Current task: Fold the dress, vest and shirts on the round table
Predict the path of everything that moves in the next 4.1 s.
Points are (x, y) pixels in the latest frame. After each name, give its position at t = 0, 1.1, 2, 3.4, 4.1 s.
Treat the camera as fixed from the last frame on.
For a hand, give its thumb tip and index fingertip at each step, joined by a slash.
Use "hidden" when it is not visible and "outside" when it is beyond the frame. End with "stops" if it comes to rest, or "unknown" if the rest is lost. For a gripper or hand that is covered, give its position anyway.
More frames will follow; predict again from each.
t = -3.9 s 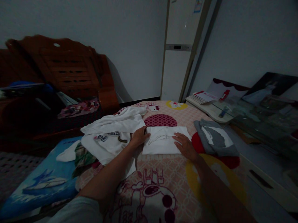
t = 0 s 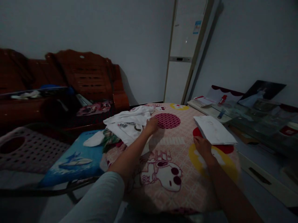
plain white shirt: (131, 117) (135, 118) (170, 123) (169, 125) (180, 135)
white shirt with dark print: (127, 130) (127, 130) (127, 130) (127, 130) (138, 135)
left hand: (156, 126)/(158, 121) (164, 132)/(168, 132) (142, 121)/(141, 108) (147, 122)/(148, 112) (150, 123)/(152, 120)
right hand: (194, 138)/(193, 138) (171, 142)/(170, 132) (213, 130)/(212, 127) (187, 129)/(185, 131) (206, 130)/(203, 129)

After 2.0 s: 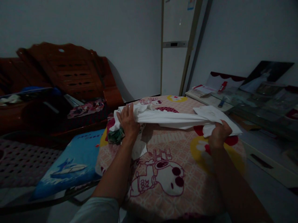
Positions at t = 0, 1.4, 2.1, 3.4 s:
plain white shirt: (168, 118) (166, 121) (180, 130) (181, 130)
white shirt with dark print: (139, 147) (139, 147) (132, 135) (126, 127)
left hand: (136, 119)/(132, 104) (141, 119)/(142, 109) (145, 120)/(147, 117) (166, 128)/(162, 132)
right hand: (215, 122)/(214, 119) (187, 123)/(185, 126) (208, 122)/(205, 121) (206, 121)/(203, 120)

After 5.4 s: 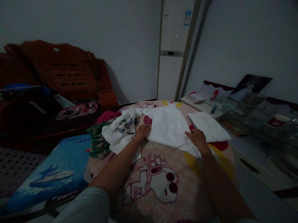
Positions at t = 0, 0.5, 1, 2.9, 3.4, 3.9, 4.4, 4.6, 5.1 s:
plain white shirt: (170, 127) (171, 127) (171, 130) (166, 131) (172, 131) (190, 135) (180, 134) (180, 134) (173, 156)
left hand: (151, 129)/(152, 129) (160, 135)/(161, 132) (154, 126)/(151, 133) (147, 120)/(146, 117) (170, 131)/(172, 124) (158, 127)/(160, 126) (161, 133)/(163, 133) (160, 132)/(162, 130) (161, 141)/(165, 129)
right hand: (186, 132)/(188, 135) (188, 129)/(187, 131) (193, 128)/(192, 130) (167, 138)/(165, 136) (169, 135)/(165, 133) (207, 126)/(211, 122) (184, 139)/(182, 131) (187, 135)/(182, 130) (178, 153)/(175, 150)

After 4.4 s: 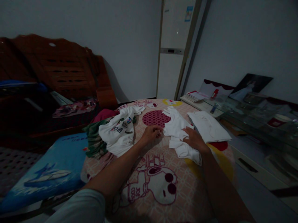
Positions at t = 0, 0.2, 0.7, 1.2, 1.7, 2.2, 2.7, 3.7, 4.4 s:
plain white shirt: (179, 133) (180, 133) (172, 156) (169, 142) (173, 127) (172, 126) (173, 125) (170, 125) (160, 143)
left hand: (160, 132)/(162, 132) (159, 131)/(161, 129) (160, 140)/(164, 128) (146, 120)/(146, 123) (144, 106)/(142, 101) (157, 133)/(159, 131) (164, 132)/(163, 132) (158, 123)/(156, 126) (144, 125)/(145, 125)
right hand: (184, 139)/(181, 130) (186, 134)/(182, 130) (177, 154)/(175, 150) (185, 132)/(184, 131) (186, 112)/(188, 108) (176, 132)/(177, 132) (185, 125)/(185, 122) (193, 125)/(193, 122) (190, 133)/(190, 136)

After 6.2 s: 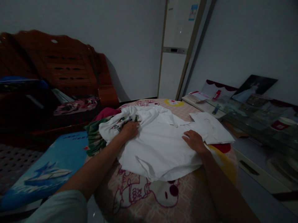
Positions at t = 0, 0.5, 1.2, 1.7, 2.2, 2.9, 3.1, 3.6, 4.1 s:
plain white shirt: (161, 144) (160, 144) (161, 144) (162, 144) (167, 144) (168, 139) (170, 140) (175, 142) (177, 141)
right hand: (183, 137)/(183, 135) (184, 136)/(184, 137) (181, 133)/(179, 134) (172, 115)/(171, 117) (189, 113)/(188, 111) (196, 139)/(200, 134) (204, 139)/(202, 134) (211, 143)/(210, 136) (161, 161)/(158, 152)

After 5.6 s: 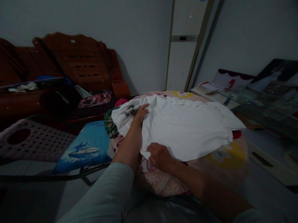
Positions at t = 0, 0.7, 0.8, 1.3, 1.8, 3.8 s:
plain white shirt: (184, 127) (191, 126) (192, 127) (192, 128) (194, 127) (194, 127)
left hand: (148, 112)/(149, 104) (147, 101)/(146, 95) (152, 102)/(151, 95) (165, 108)/(166, 101) unknown
right hand: (152, 154)/(148, 154) (173, 145)/(168, 138) (179, 143)/(173, 129) (185, 141)/(182, 140) (186, 145)/(183, 143) (167, 148)/(163, 148)

